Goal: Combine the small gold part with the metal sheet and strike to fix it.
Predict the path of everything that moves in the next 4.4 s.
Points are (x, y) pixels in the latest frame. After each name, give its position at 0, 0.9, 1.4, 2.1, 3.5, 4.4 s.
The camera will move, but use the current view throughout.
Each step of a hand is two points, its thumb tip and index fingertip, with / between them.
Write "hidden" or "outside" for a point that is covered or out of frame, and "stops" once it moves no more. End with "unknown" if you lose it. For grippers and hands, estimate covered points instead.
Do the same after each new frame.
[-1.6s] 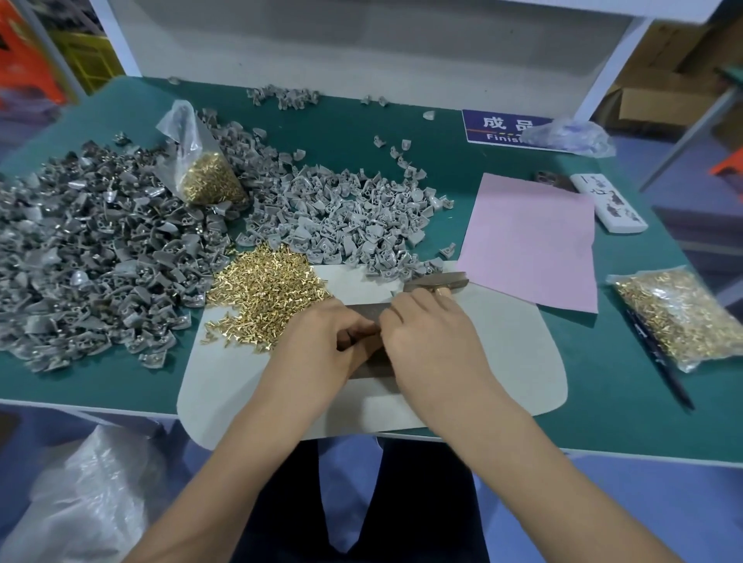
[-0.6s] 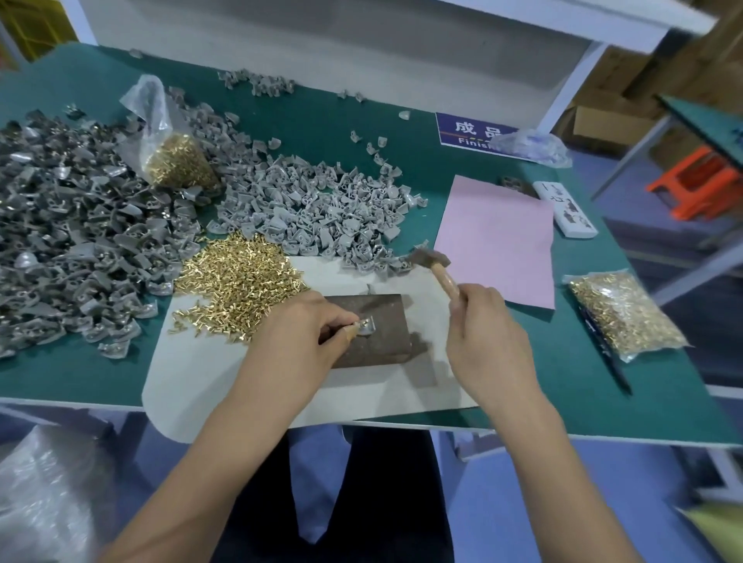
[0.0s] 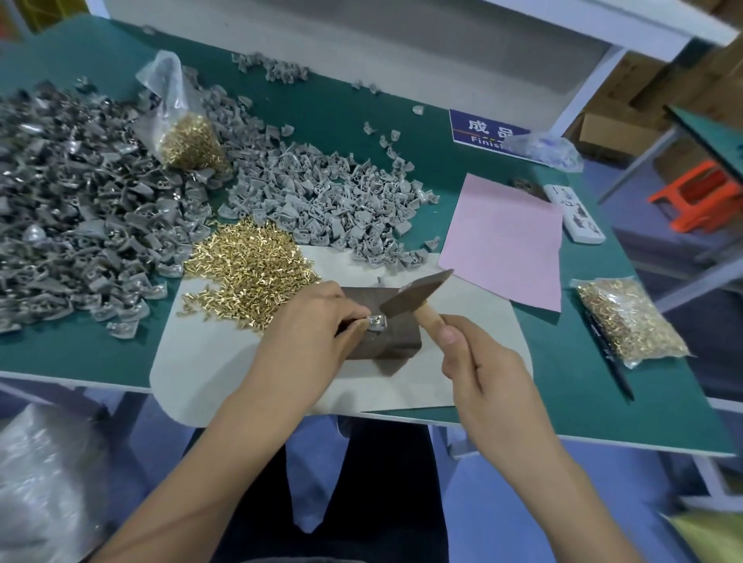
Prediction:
wooden-handled hammer: (434, 325) (418, 330) (459, 323) (515, 365) stops
small gray metal piece: (376, 323) (370, 323) (373, 311) (110, 324) (121, 319) (121, 319)
left hand: (368, 318)/(371, 324) (365, 319)/(369, 323) (357, 317)/(362, 310) (106, 342)/(91, 319) (289, 290)/(295, 283) (391, 281)/(372, 283)
right hand: (453, 329)/(426, 330) (436, 333)/(417, 315) (435, 317)/(432, 290) (117, 308)/(120, 307) (341, 281)/(332, 274) (447, 276)/(444, 278)

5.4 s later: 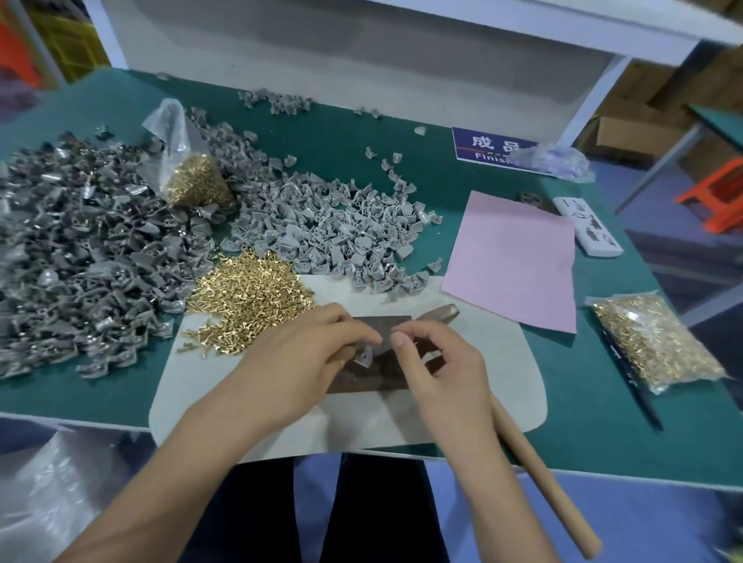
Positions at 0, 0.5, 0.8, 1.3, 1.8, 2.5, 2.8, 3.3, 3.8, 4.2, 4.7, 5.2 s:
wooden-handled hammer: (502, 420) (502, 420) (502, 420) (502, 420) (468, 349) (481, 368) (428, 361) (438, 355) (440, 354) (462, 337) (446, 349) (481, 352)
small gray metal piece: (363, 355) (361, 359) (357, 355) (359, 357) (367, 356) (368, 350) (377, 351) (383, 355) stops
left hand: (349, 351)/(383, 333) (352, 365)/(355, 359) (350, 364)/(356, 359) (360, 361)/(360, 356) (359, 360)/(357, 357) (359, 355)/(357, 351) (373, 356)/(373, 347) (379, 353)/(374, 347) (379, 351)/(379, 338) (378, 351)/(380, 340) stops
right hand: (399, 337)/(392, 337) (368, 358)/(365, 359) (361, 346)/(357, 350) (363, 352)/(356, 348) (482, 353)/(476, 337) (482, 369)/(479, 354) (438, 357)/(421, 349) (449, 356)/(430, 344) (449, 360)/(432, 339) (465, 343)/(452, 318) (452, 352)/(440, 331) (484, 367)/(475, 324)

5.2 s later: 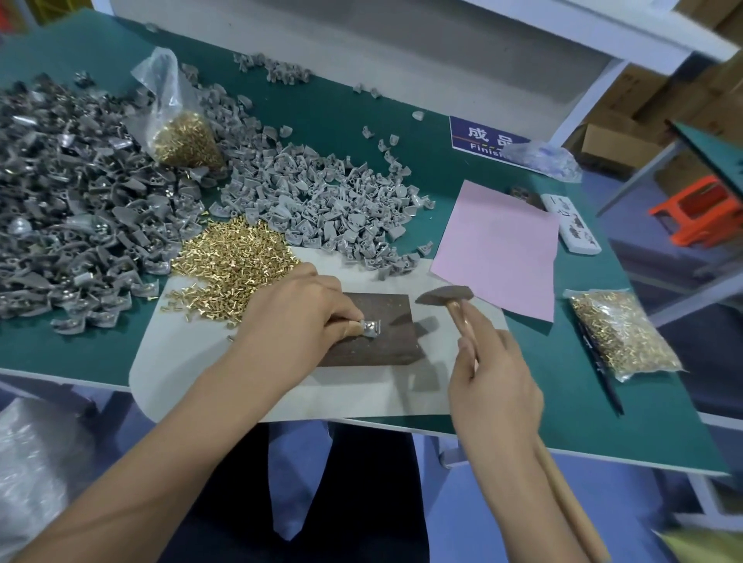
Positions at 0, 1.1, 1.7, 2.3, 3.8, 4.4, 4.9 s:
wooden-handled hammer: (467, 331) (464, 374) stops
small gray metal piece: (370, 329) (116, 330) stops
small gray metal piece: hidden hidden hidden hidden (355, 244) (358, 297) (339, 323)
left hand: (368, 326)/(365, 316) (74, 364)/(73, 354) (219, 348)/(218, 335) (295, 288)/(298, 302) (353, 250)/(346, 246) (354, 293)/(354, 288) (340, 329)/(339, 318)
right hand: (469, 345)/(463, 304) (121, 324)/(125, 327) (310, 282)/(305, 282) (334, 285)/(328, 274) (391, 266)/(384, 271) (393, 269)/(385, 275) (345, 319)/(339, 322)

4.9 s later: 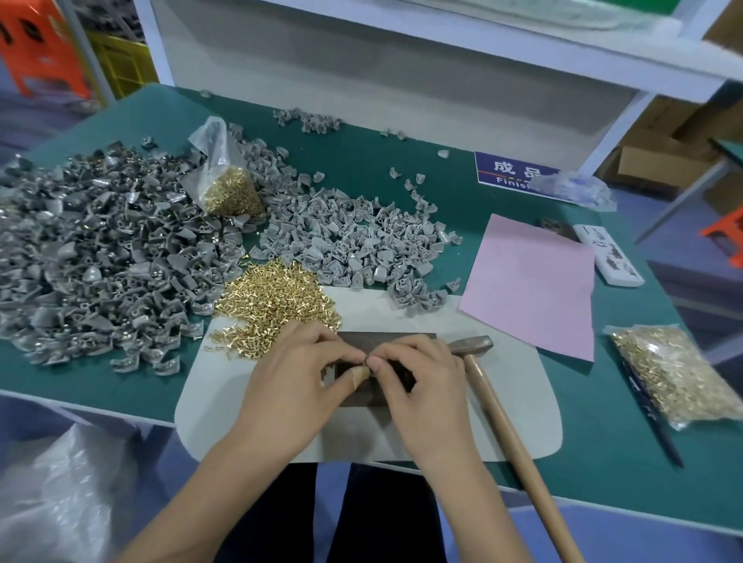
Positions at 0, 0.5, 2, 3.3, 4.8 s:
wooden-handled hammer: (500, 424) (500, 424) (494, 357) (424, 376) (505, 422)
small gray metal piece: (368, 363) (369, 367) (375, 370) (370, 368) (160, 360)
left hand: (369, 370)/(368, 358) (369, 368)/(367, 361) (368, 369)/(366, 366) (371, 368)/(368, 356) (160, 394)/(148, 369)
right hand: (374, 359)/(368, 362) (380, 363)/(374, 368) (499, 365)/(487, 360) (418, 375)/(409, 343) (172, 341)/(175, 340)

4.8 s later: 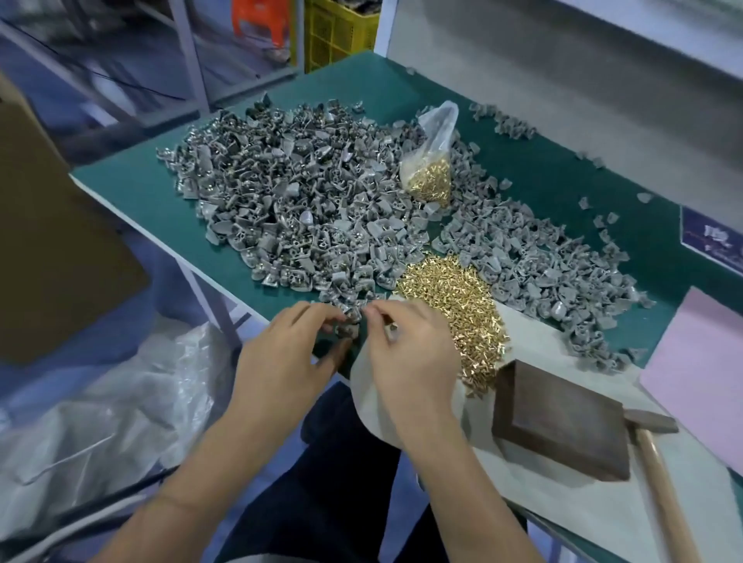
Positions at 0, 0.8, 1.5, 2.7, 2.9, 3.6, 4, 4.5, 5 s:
wooden-handled hammer: (659, 485) (659, 485) (659, 485) (659, 485) (659, 485) (659, 485) (659, 485) (659, 485) (672, 465)
small gray metal piece: hidden hidden hidden (567, 436) (589, 431) (577, 418) (575, 418) (579, 418) (587, 424)
left hand: (342, 347)/(342, 322) (360, 341)/(354, 337) (600, 375)/(607, 383) (574, 443)/(574, 415) (590, 456)/(598, 409) (573, 421)/(577, 415) (564, 416)/(570, 415) (586, 426)/(580, 411) (583, 416)/(579, 406)
right hand: (371, 306)/(369, 305) (391, 298)/(391, 306) (670, 418)/(677, 409) (605, 464)/(614, 462) (610, 467)/(620, 466) (586, 422)/(582, 418) (592, 416)/(578, 418) (588, 418)/(578, 407) (673, 454)/(678, 458)

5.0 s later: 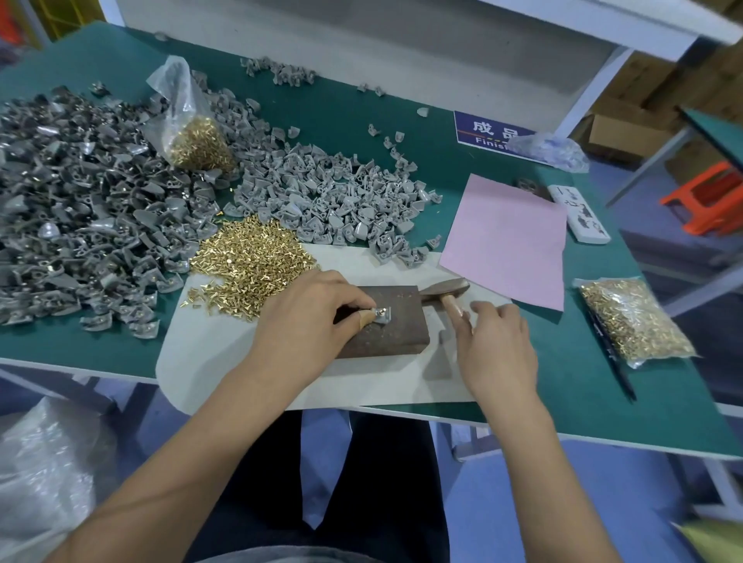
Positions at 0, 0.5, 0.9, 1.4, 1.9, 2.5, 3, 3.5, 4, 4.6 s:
wooden-handled hammer: (457, 316) (500, 315) (440, 315) (452, 304) (457, 304) (468, 347) stops
small gray metal piece: (382, 315) (381, 314) (382, 315) (383, 315) (381, 317) (305, 321) (151, 323) (152, 316) (151, 316) (144, 317)
left hand: (376, 309)/(373, 303) (375, 308)/(374, 303) (378, 306)/(375, 300) (378, 302)/(376, 297) (378, 305)/(376, 300) (291, 335)/(293, 325) (147, 346)/(143, 338) (137, 326)/(129, 321) (136, 332)/(125, 324) (300, 232)/(301, 220)
right hand: (461, 308)/(473, 309) (485, 306)/(495, 303) (439, 307)/(422, 315) (448, 298)/(433, 290) (454, 306)/(447, 283) (310, 332)/(308, 307) (170, 324)/(157, 314) (153, 291)/(154, 286) (161, 287)/(171, 289) (358, 261)/(343, 250)

